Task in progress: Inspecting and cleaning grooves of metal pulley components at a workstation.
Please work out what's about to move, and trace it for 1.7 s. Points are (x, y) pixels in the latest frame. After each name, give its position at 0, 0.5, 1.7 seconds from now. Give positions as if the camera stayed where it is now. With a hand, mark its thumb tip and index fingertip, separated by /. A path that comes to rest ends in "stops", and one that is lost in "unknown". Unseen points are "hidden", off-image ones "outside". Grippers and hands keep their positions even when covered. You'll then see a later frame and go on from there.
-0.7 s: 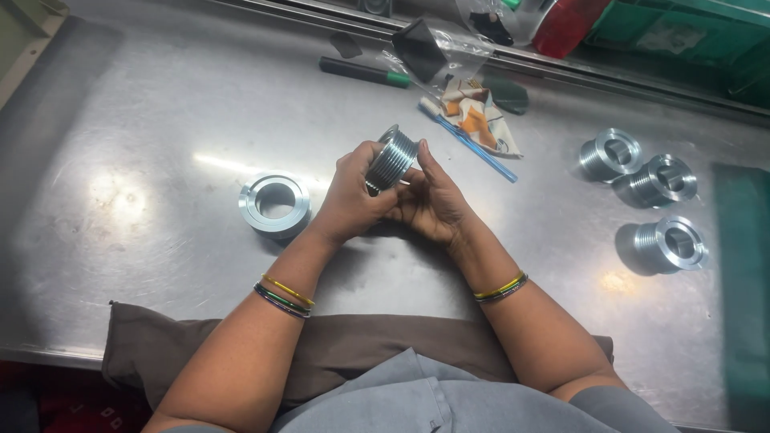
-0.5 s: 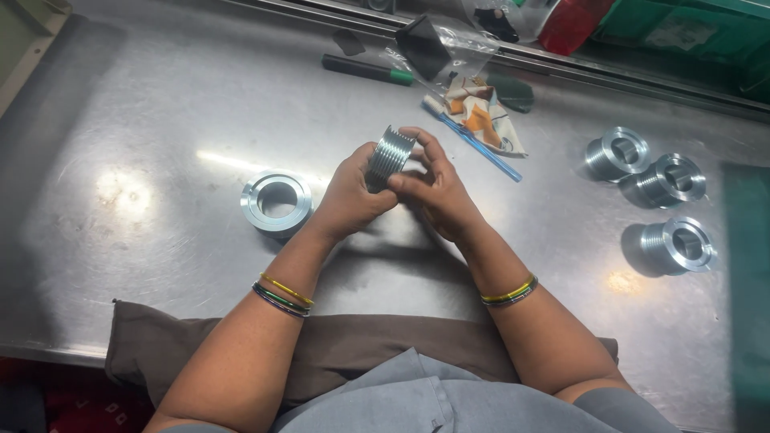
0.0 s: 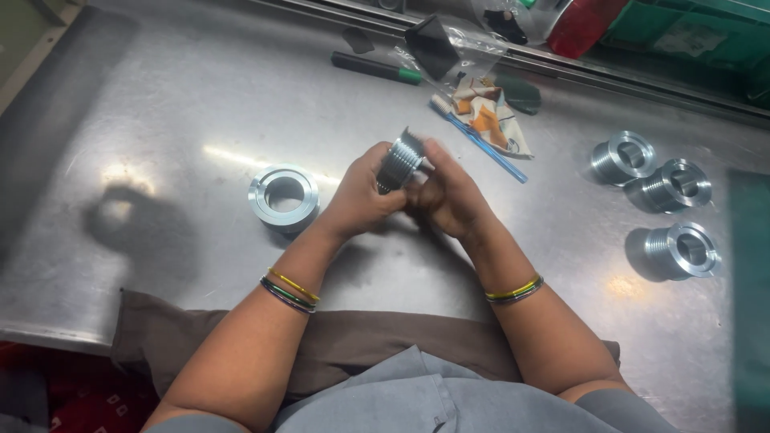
left hand: (405, 193)/(408, 159) (401, 195)/(404, 164) (381, 140)/(406, 148)
right hand: (418, 158)/(408, 133) (424, 145)/(395, 154) (412, 154)/(406, 145)

